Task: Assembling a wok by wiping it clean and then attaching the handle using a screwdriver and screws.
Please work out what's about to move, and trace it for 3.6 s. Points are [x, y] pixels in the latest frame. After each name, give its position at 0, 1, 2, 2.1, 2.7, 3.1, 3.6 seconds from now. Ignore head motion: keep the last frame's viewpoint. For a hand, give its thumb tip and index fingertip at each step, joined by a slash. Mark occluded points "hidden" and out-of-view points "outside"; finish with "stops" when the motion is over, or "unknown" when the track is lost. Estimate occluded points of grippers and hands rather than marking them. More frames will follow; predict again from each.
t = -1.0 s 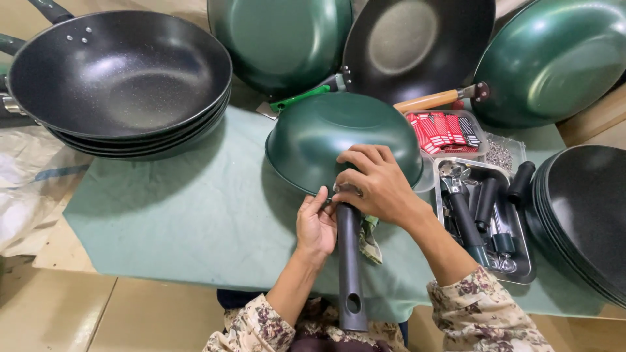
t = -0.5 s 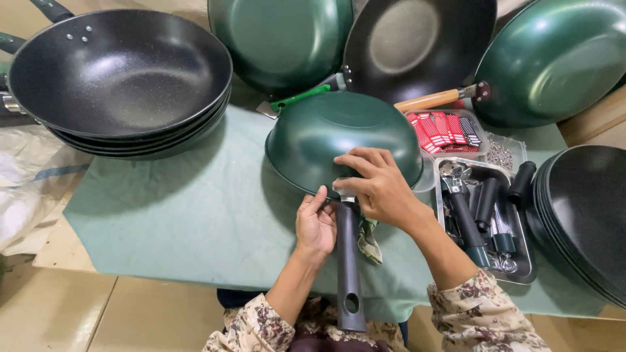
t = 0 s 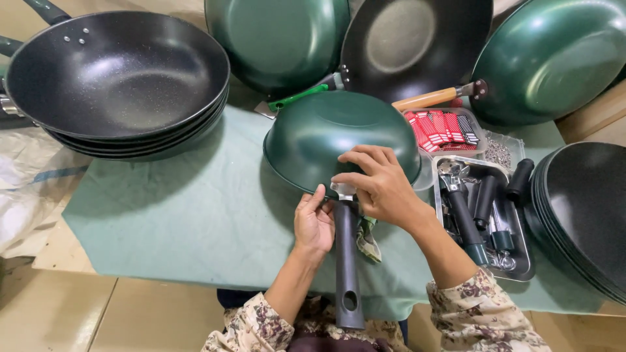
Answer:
green and white patterned cloth: [368, 240] [368, 240] [368, 240] [368, 240] [368, 240] [360, 222] [407, 225]
left hand: [322, 190]/[321, 195] [322, 191]/[318, 202] [320, 190]/[318, 198] [320, 190]/[318, 197] [313, 194]/[313, 200] [309, 193]/[308, 192] [305, 196]/[302, 191]
right hand: [360, 178]/[344, 190] [331, 189]/[335, 181] [331, 187]/[339, 187] [330, 187]/[340, 187] [372, 229]/[368, 218] [354, 229]/[353, 222] [397, 212]/[416, 194]

